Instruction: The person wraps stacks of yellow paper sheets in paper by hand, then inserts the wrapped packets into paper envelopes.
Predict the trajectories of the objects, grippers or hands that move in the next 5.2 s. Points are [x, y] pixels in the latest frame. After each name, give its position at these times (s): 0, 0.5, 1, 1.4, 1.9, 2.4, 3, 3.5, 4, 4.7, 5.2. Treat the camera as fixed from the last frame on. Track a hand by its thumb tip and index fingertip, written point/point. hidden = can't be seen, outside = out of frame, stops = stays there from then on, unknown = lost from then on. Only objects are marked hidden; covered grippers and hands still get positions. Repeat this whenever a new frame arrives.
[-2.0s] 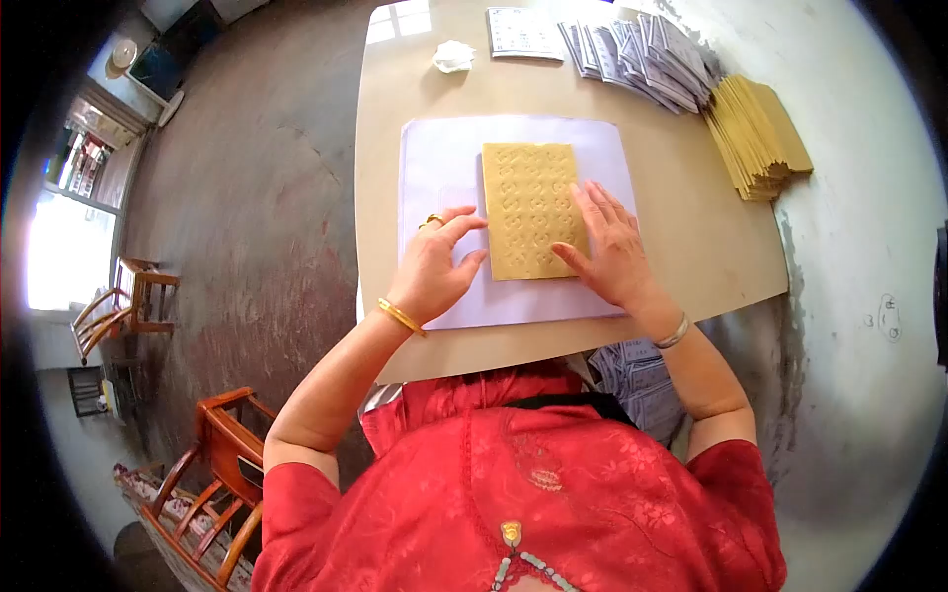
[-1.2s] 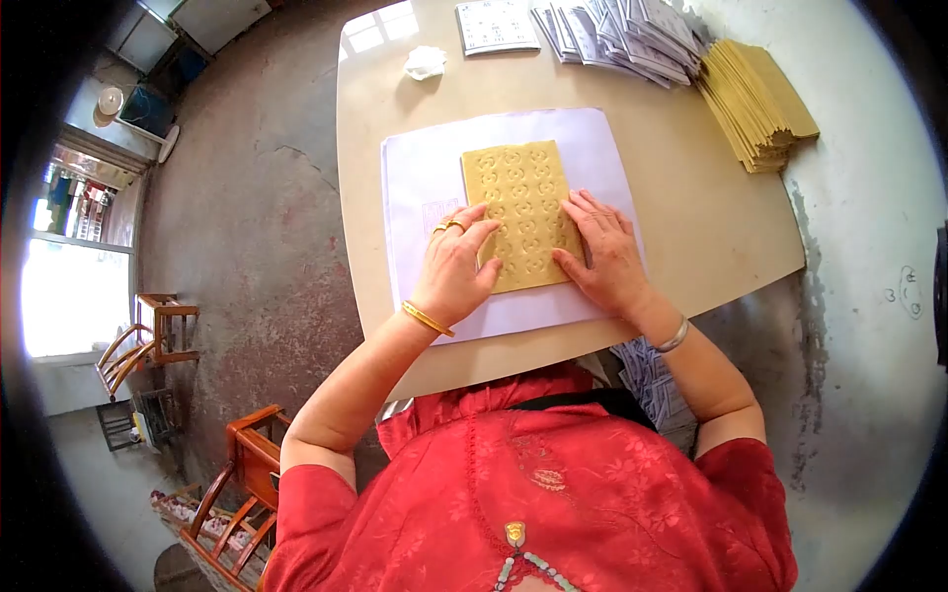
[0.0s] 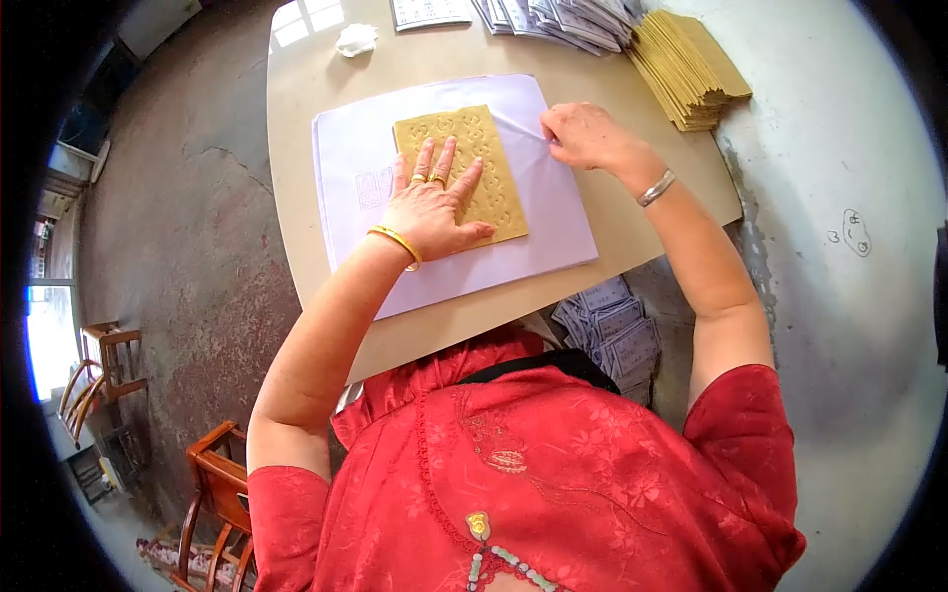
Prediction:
stack of embossed yellow paper sheets: [467, 172] [464, 171] [462, 170] [456, 166] [448, 161] [411, 138] [409, 136] [409, 139] [408, 142] [433, 175] [445, 185]
white wrapping sheet with red stamp: [452, 189] [454, 187] [455, 187] [454, 185] [434, 191] [459, 180] [463, 189] [467, 185] [461, 182] [409, 176] [466, 176]
right hand: [560, 142]/[556, 134] [549, 132]/[549, 120] [551, 138]/[552, 129] [546, 123]/[553, 115] [484, 173]/[489, 151] [490, 259]/[473, 226] [461, 101]/[468, 69] [519, 246]/[504, 201] [487, 135]/[495, 141] [499, 133]/[503, 140] [485, 139]/[496, 132]

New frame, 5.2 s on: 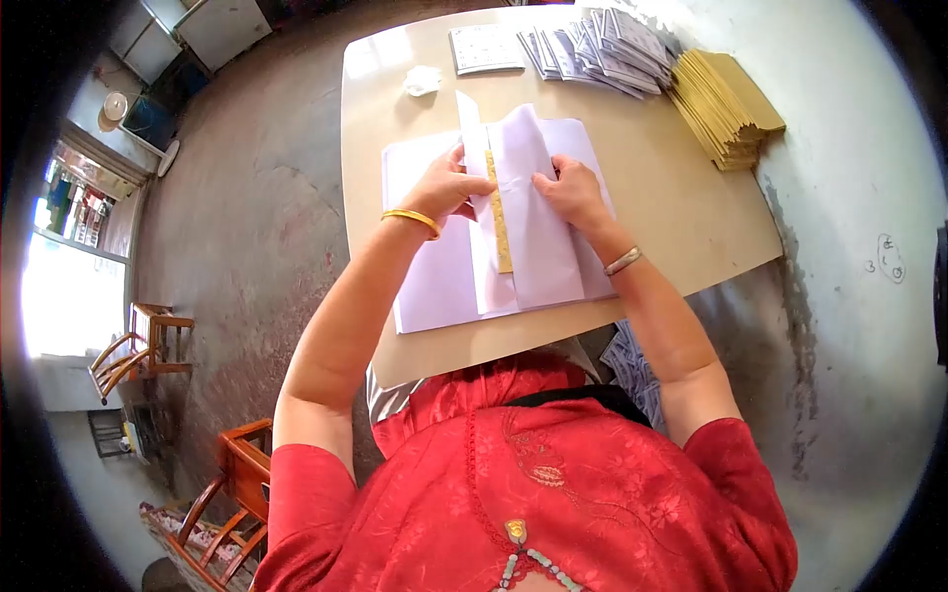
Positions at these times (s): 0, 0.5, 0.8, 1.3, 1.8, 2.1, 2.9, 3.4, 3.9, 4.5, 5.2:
stack of embossed yellow paper sheets: [498, 216] hidden hidden hidden hidden hidden hidden hidden [462, 196] [431, 206] [452, 189]
white wrapping sheet with red stamp: [518, 210] [521, 213] [523, 221] [516, 212] [523, 220] [519, 219] [506, 196] [476, 142] [464, 240] [447, 253] [449, 252]
left hand: [496, 184]/[486, 154] [520, 200]/[509, 170] [529, 226]/[518, 187] [523, 296]/[540, 248] [502, 173]/[477, 131] [516, 321]/[522, 263] [507, 214]/[509, 204] [472, 211]/[469, 197] [425, 216]/[428, 202] [424, 218]/[421, 206] [421, 226]/[423, 212]
right hand: [535, 176]/[546, 171] [532, 178]/[546, 172] [536, 179]/[543, 170] [522, 185]/[547, 170] [523, 184]/[549, 173] [524, 187]/[550, 174] [523, 181]/[528, 171] [567, 101]/[587, 20] [569, 250]/[535, 232] [529, 264]/[502, 235] [535, 268]/[500, 234]

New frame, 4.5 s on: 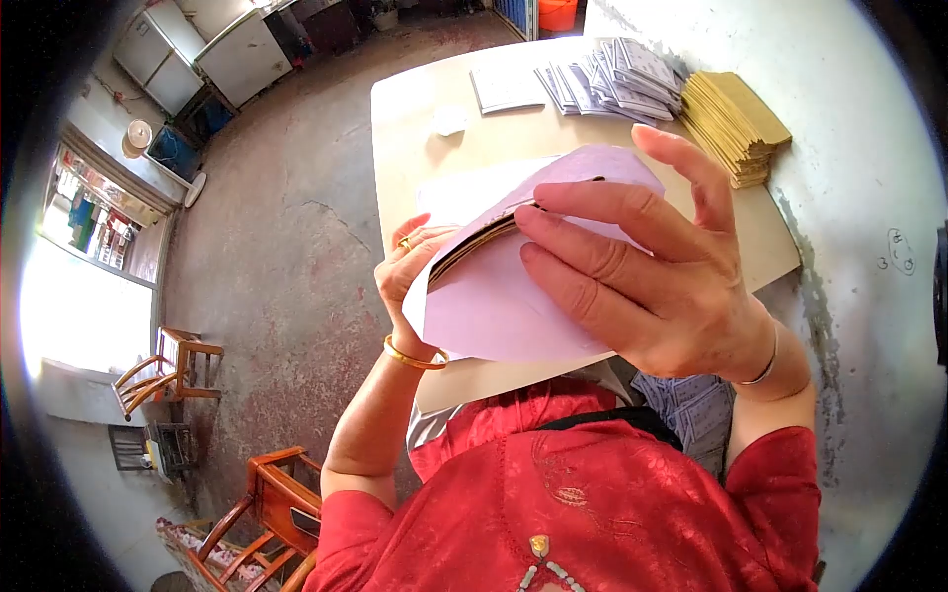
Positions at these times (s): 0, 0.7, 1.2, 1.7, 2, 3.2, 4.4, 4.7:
stack of embossed yellow paper sheets: [481, 240] [498, 225] [518, 230] [545, 267] [518, 274] [522, 190] [535, 234] hidden
white wrapping sheet with red stamp: [496, 281] [497, 281] [509, 289] [519, 264] [508, 248] [492, 227] [506, 267] [516, 295]
left hand: [470, 251]/[466, 241] [466, 259]/[467, 246] [468, 261]/[471, 252] [486, 266]/[487, 254] [484, 266]/[485, 255] [485, 260]/[484, 254] [504, 293]/[503, 275] [513, 308]/[507, 276]
right hand: [572, 286]/[550, 263] [577, 289]/[548, 262] [564, 305]/[543, 277] [595, 285]/[550, 244] [574, 271]/[570, 253] [546, 271]/[543, 256] [540, 263]/[504, 204] [556, 277]/[518, 253]

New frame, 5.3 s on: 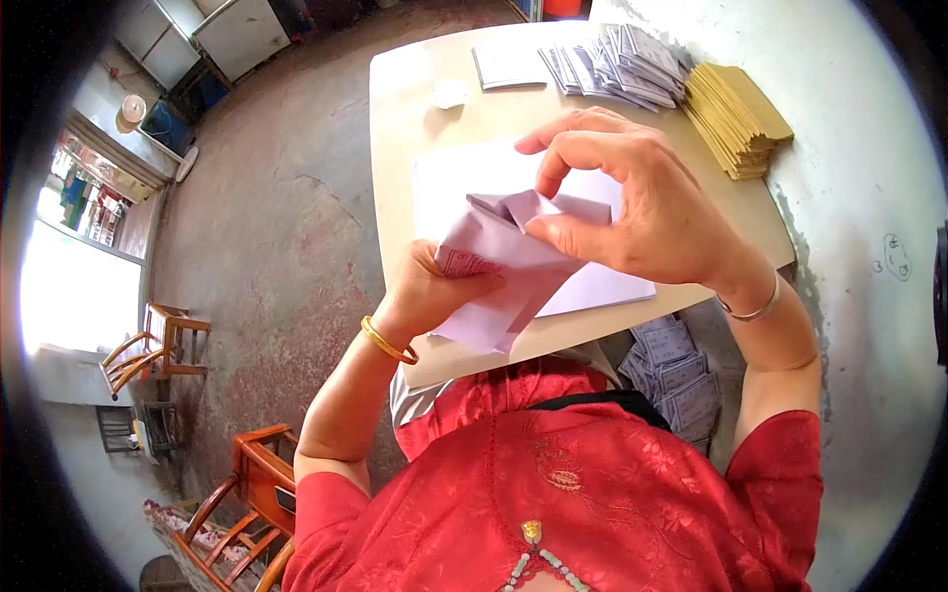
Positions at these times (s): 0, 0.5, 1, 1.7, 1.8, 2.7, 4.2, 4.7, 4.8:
white wrapping sheet with red stamp: [511, 266] [516, 266] [507, 269] [507, 259] [507, 260] [509, 283] [493, 257] [507, 197] [514, 160]
left hand: [495, 286]/[496, 267] [498, 285]/[499, 273] [496, 284]/[498, 268] [491, 278]/[494, 260] [489, 277]/[492, 258] [480, 229]/[482, 198] [475, 206]/[477, 202] [454, 176]/[455, 139] [475, 223]/[478, 188]
right hand: [542, 213]/[560, 185] [551, 204]/[550, 168] [547, 238]/[532, 220] [585, 223]/[566, 184] [588, 232]/[584, 194] [560, 216]/[572, 220] [527, 225]/[536, 204] [585, 148]/[583, 150] [618, 136]/[608, 137]

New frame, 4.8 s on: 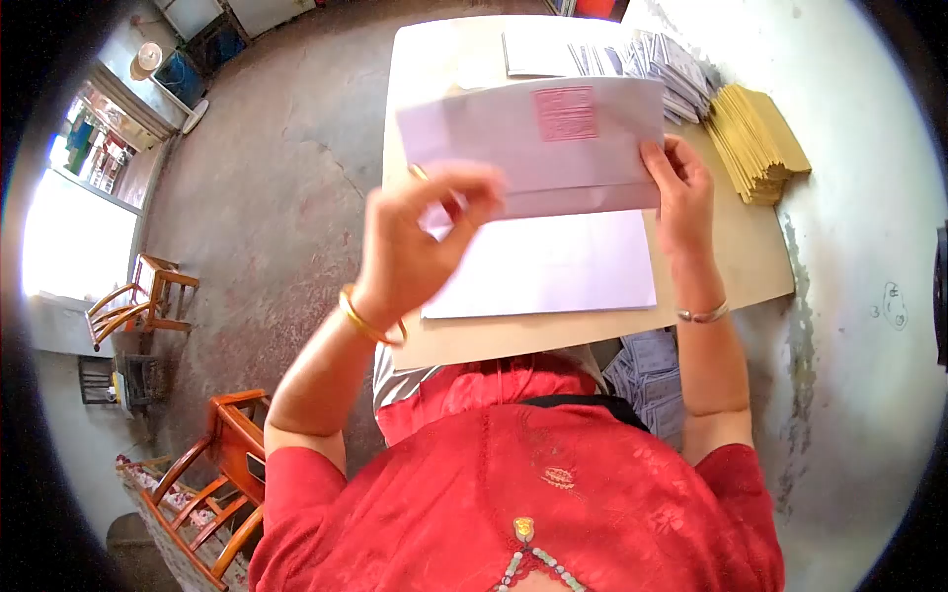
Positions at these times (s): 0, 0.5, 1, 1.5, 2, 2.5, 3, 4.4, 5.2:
stack of embossed yellow paper sheets: hidden hidden hidden hidden hidden hidden [501, 267] [509, 203] hidden
white wrapping sheet with red stamp: [536, 151] [483, 169] [524, 183] [525, 220] [514, 249] [499, 264] [497, 271] [483, 229] [512, 221]
left hand: [491, 210]/[500, 174] [495, 207]/[492, 191] [503, 246]/[504, 235] [436, 240]/[469, 208] [456, 234]/[466, 213] [470, 243]/[472, 218] [472, 252]/[475, 228] [476, 242]/[478, 231] [477, 244]/[483, 232]
right hand: [646, 143]/[635, 142] [589, 222]/[586, 201] [574, 211]/[580, 182] [598, 240]/[607, 222] [586, 286]/[580, 273] [560, 316]/[543, 289] [560, 318]/[548, 290] [535, 227]/[552, 227] [519, 261]/[503, 249]

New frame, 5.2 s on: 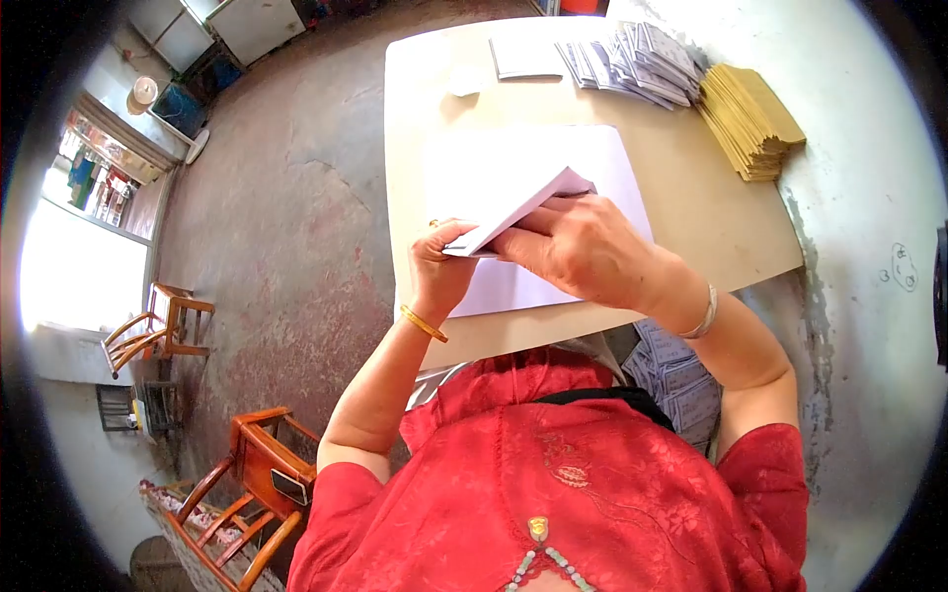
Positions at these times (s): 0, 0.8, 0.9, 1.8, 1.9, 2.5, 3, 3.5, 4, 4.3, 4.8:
white wrapping sheet with red stamp: [511, 215] [545, 246] [547, 254] [537, 267] [537, 267] [531, 265] [536, 271] [538, 270] [541, 272] [536, 262] [544, 226]
left hand: [481, 242]/[486, 229] [510, 260]/[509, 247] [509, 265]/[512, 251] [511, 281]/[514, 265] [511, 283]/[515, 266] [505, 280]/[507, 266] [508, 285]/[510, 272] [509, 288]/[515, 271] [513, 292]/[516, 272] [520, 289]/[523, 261] [481, 199]/[492, 184]
right hand: [519, 250]/[504, 240] [561, 190]/[541, 196] [553, 214]/[531, 212] [541, 225]/[556, 206] [543, 230]/[556, 213] [617, 258]/[586, 233] [594, 271]/[594, 266] [589, 261]/[575, 262] [595, 249]/[580, 239] [584, 225]/[579, 203] [605, 205]/[589, 186]

